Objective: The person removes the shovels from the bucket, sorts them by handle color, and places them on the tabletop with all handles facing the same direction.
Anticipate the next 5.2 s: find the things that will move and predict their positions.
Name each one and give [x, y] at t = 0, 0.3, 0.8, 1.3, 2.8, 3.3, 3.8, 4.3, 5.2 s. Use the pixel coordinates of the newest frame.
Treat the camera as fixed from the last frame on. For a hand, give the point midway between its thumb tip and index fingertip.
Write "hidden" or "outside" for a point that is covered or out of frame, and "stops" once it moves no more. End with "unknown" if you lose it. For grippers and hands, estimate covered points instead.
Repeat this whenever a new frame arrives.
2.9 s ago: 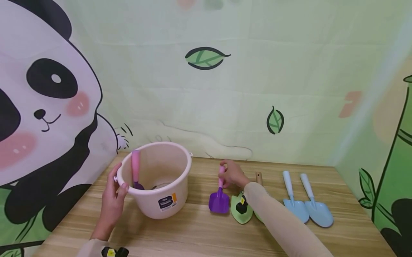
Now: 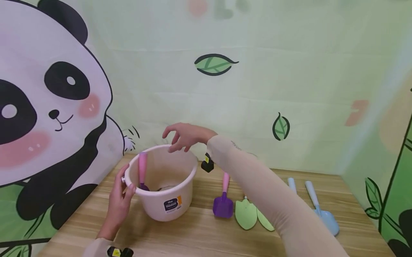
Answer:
purple shovel with pink handle: [142, 182] [142, 182] [142, 182] [141, 182] [164, 153] [177, 131] [193, 123] [207, 124] [213, 143]
right hand: [168, 144] [156, 148] [144, 155] [140, 158] [164, 131] [178, 109] [194, 99] [206, 101] [214, 119]

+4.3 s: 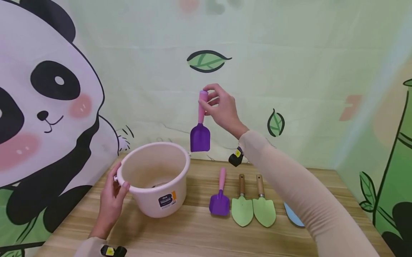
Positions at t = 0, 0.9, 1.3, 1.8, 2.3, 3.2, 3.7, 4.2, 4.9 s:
purple shovel with pink handle: [201, 123] [208, 141] [208, 150] [207, 158] [204, 167] [203, 181] [203, 185] [204, 188] [204, 189]
right hand: [199, 99] [208, 117] [208, 126] [206, 133] [204, 142] [202, 154] [203, 158] [205, 162] [206, 163]

